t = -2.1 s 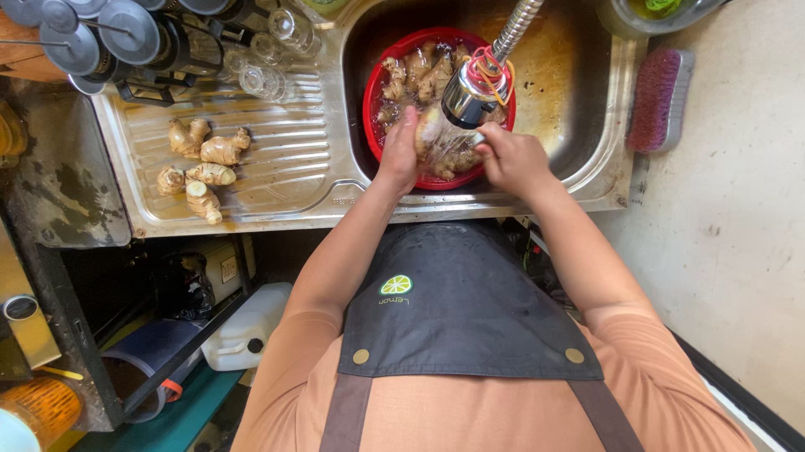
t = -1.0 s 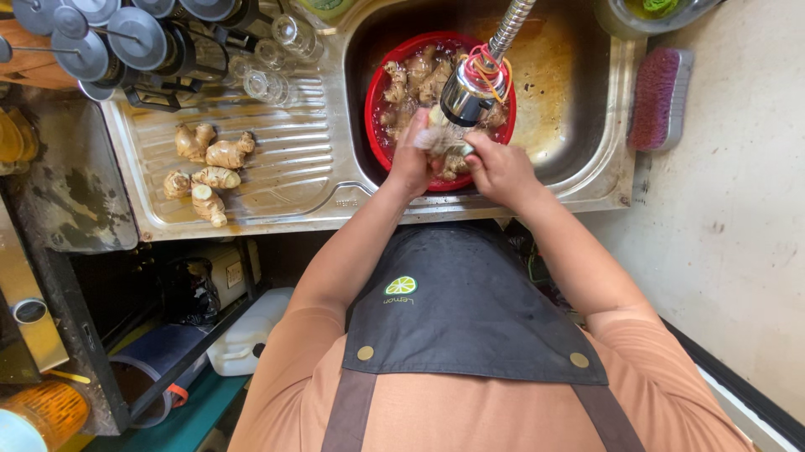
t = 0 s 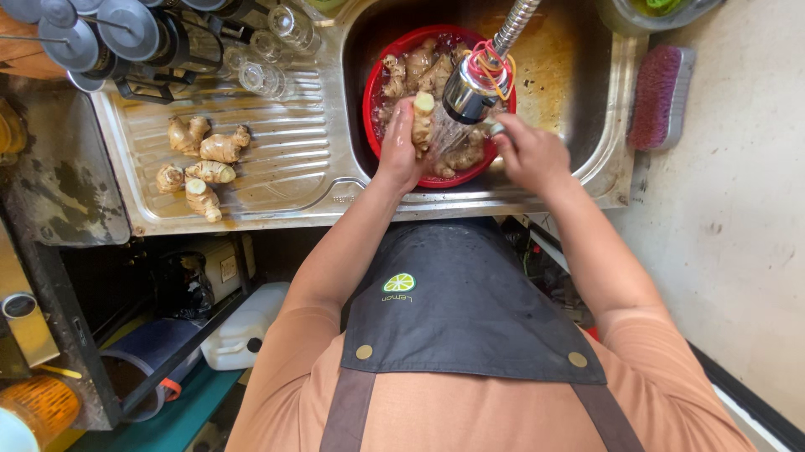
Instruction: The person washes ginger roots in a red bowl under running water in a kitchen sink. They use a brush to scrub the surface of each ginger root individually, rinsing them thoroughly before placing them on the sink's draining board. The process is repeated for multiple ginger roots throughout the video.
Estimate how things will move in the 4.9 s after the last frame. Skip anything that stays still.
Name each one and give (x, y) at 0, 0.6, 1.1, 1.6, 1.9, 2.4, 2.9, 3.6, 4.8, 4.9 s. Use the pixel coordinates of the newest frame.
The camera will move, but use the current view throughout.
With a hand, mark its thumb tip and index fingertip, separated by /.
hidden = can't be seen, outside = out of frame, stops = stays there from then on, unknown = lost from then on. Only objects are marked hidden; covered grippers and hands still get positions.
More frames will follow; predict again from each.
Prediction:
white-bristled scrub brush with handle: (491, 127) (464, 142) (555, 50) (597, 19) (703, 26) (626, 64) (586, 56) (471, 124) (516, 120) (467, 126)
ginger root: (423, 122) (435, 132) (431, 128) (423, 142) (418, 143) (437, 136) (437, 125) (426, 128) (434, 124) (439, 127)
chrome faucet spray head on flexible hose: (475, 85) (475, 85) (477, 86) (500, 89) (567, 76) (532, 76) (510, 84) stops
left hand: (406, 110)/(422, 107) (424, 109)/(454, 108) (431, 125)/(440, 112) (423, 130)/(436, 122) (412, 129)/(431, 122) (429, 119)/(453, 119) (425, 106)/(453, 102) (411, 101)/(432, 115) (423, 112)/(439, 115) (435, 115)/(450, 105)
right hand: (495, 136)/(493, 124) (472, 149)/(471, 135) (530, 121)/(540, 67) (517, 44)/(518, 34) (620, 28)/(625, 17) (596, 96)/(575, 59) (555, 116)/(524, 67) (486, 146)/(490, 139) (517, 129)/(524, 125) (492, 141)/(497, 137)

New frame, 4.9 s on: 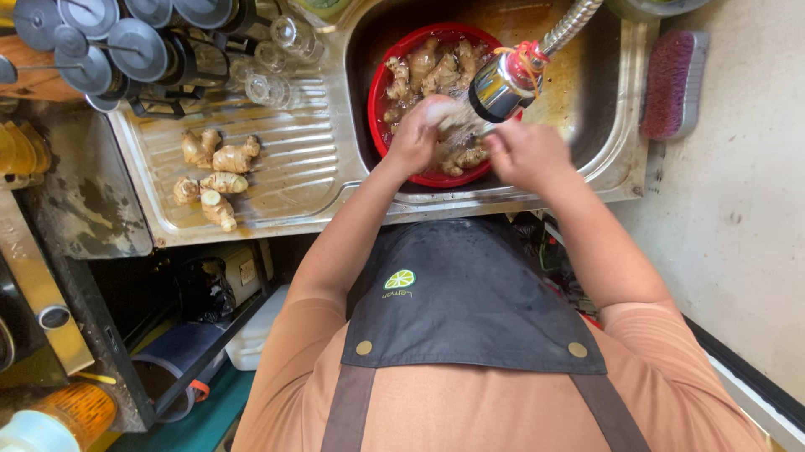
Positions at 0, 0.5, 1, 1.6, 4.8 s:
white-bristled scrub brush with handle: (472, 123) (477, 123) (504, 121) (466, 137) hidden
left hand: (438, 114)/(453, 103) (421, 100)/(446, 114) (418, 100)/(440, 128) (430, 99)/(451, 108) (454, 109)/(460, 107)
right hand: (498, 137)/(503, 133) (485, 142)/(492, 139) (501, 128)/(508, 125) (479, 147)/(484, 141) unknown

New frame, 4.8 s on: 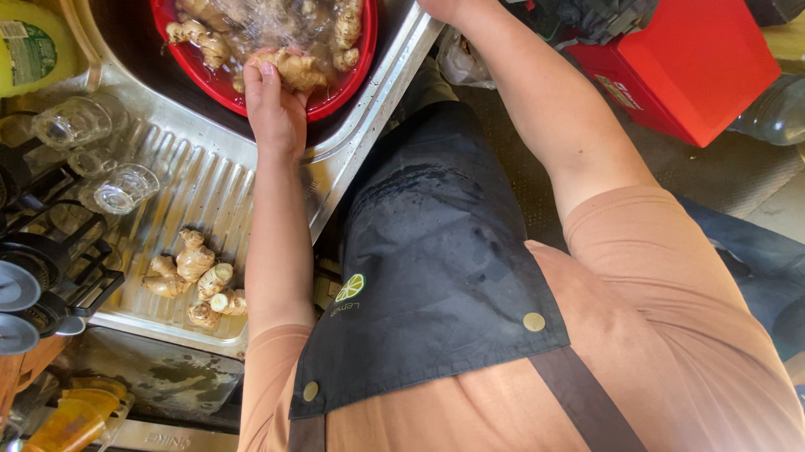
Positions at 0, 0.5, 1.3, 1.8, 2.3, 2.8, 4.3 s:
white-bristled scrub brush with handle: hidden hidden outside (297, 109) (309, 108) (275, 60) (328, 22)
ginger root: (289, 69) (279, 60) (297, 53) (267, 90) (244, 101) (261, 98) (276, 121)
left hand: (264, 62)/(271, 50) (248, 53)/(259, 39) (264, 52)/(276, 34) (235, 85)/(265, 67) (213, 112)/(242, 83) (263, 104)/(252, 79) (263, 122)/(280, 102)

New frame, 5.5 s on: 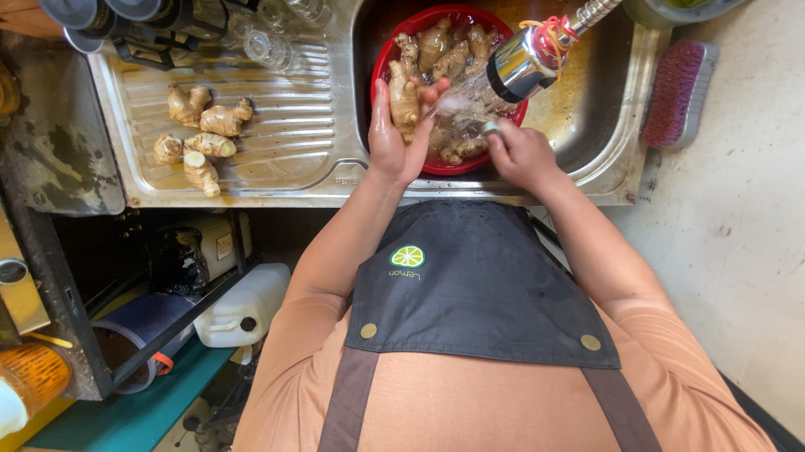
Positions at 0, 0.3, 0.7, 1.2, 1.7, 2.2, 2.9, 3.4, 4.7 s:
white-bristled scrub brush with handle: (478, 119) (458, 143) (481, 138) (495, 112) (500, 114) (540, 97) (487, 120) (474, 132) (509, 107)
ginger root: (404, 100) (421, 106) (413, 124) (451, 98) (451, 107) (439, 102) (433, 127) (412, 158) (255, 144)
left hand: (377, 83)/(415, 85) (400, 85)/(429, 97) (396, 108)/(422, 104) (447, 97)/(456, 83) (442, 98)/(455, 92) (433, 89)/(446, 85) (421, 110)/(436, 114) (438, 170)/(418, 137) (269, 153)/(271, 136)
right hand: (486, 138)/(490, 136) (473, 147)/(479, 141) (497, 148)/(504, 146) (508, 131)/(509, 115) (516, 123)/(513, 113) (533, 110)/(539, 108) (505, 131)/(503, 116) (490, 142)/(483, 126) (507, 130)/(501, 123)

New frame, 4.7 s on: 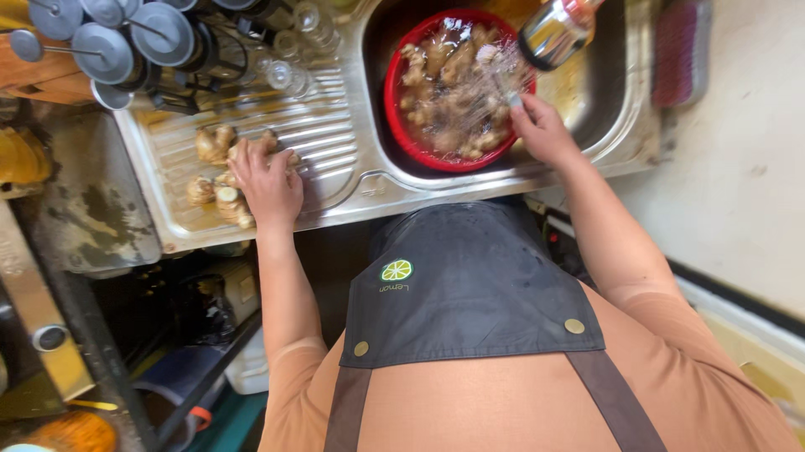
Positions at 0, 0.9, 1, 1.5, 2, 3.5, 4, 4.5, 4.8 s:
white-bristled scrub brush with handle: (508, 88) (521, 89) (509, 94) (480, 93) (475, 98) (478, 99) (506, 91) (517, 84) (487, 95)
ginger root: hidden (458, 96) (446, 99) (426, 96) (437, 93) (444, 78) (435, 88) (444, 107) (447, 84)
left hand: (293, 170)/(293, 153) (456, 112)/(453, 84) (458, 111)/(452, 84) (417, 89)/(444, 86) (415, 69)/(432, 66) (432, 71)/(441, 66) (418, 73)/(431, 68) (433, 90)/(449, 90) (447, 81)/(447, 62)
right hand: (511, 109)/(504, 105) (526, 103)/(512, 102) (513, 110)/(501, 102) (501, 111)/(494, 96) (498, 110)/(489, 102) (505, 107)/(504, 102) (519, 99)/(524, 100) (519, 99)/(522, 98) (498, 112)/(501, 113)

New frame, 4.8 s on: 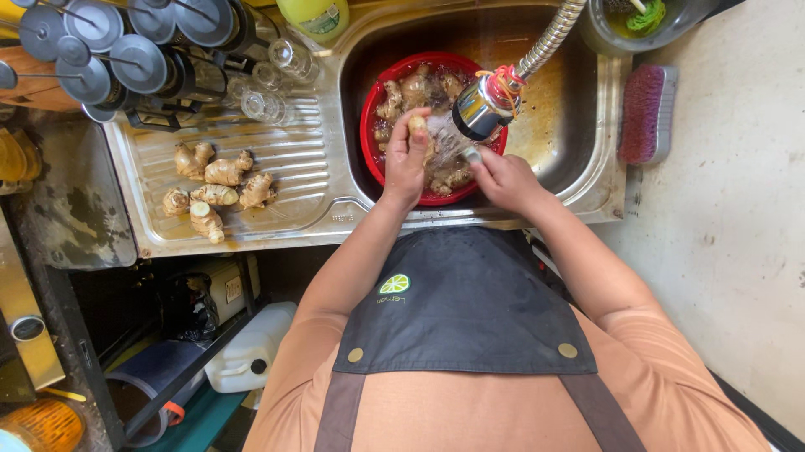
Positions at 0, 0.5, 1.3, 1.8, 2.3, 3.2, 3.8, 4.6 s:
white-bristled scrub brush with handle: (463, 148) (451, 148) (460, 159) (483, 143) (462, 147) (513, 134) (456, 153) (453, 157)
ginger root: (421, 136) (426, 125) (409, 110) (397, 118) (420, 127) (419, 152) (431, 151) (423, 130)
left hand: (420, 134)/(424, 114) (434, 126)/(418, 95) (384, 100)/(409, 85) (371, 107)/(416, 99) (431, 142)/(443, 126) (427, 166)/(424, 140) (423, 150)/(437, 134) (412, 130)/(426, 128)
right hand: (472, 166)/(476, 167) (455, 165)/(455, 184) (467, 176)/(473, 190) (479, 155)/(488, 160) (478, 162)/(481, 159) (514, 139)/(524, 143) (469, 170)/(474, 175) (471, 173)/(477, 173)

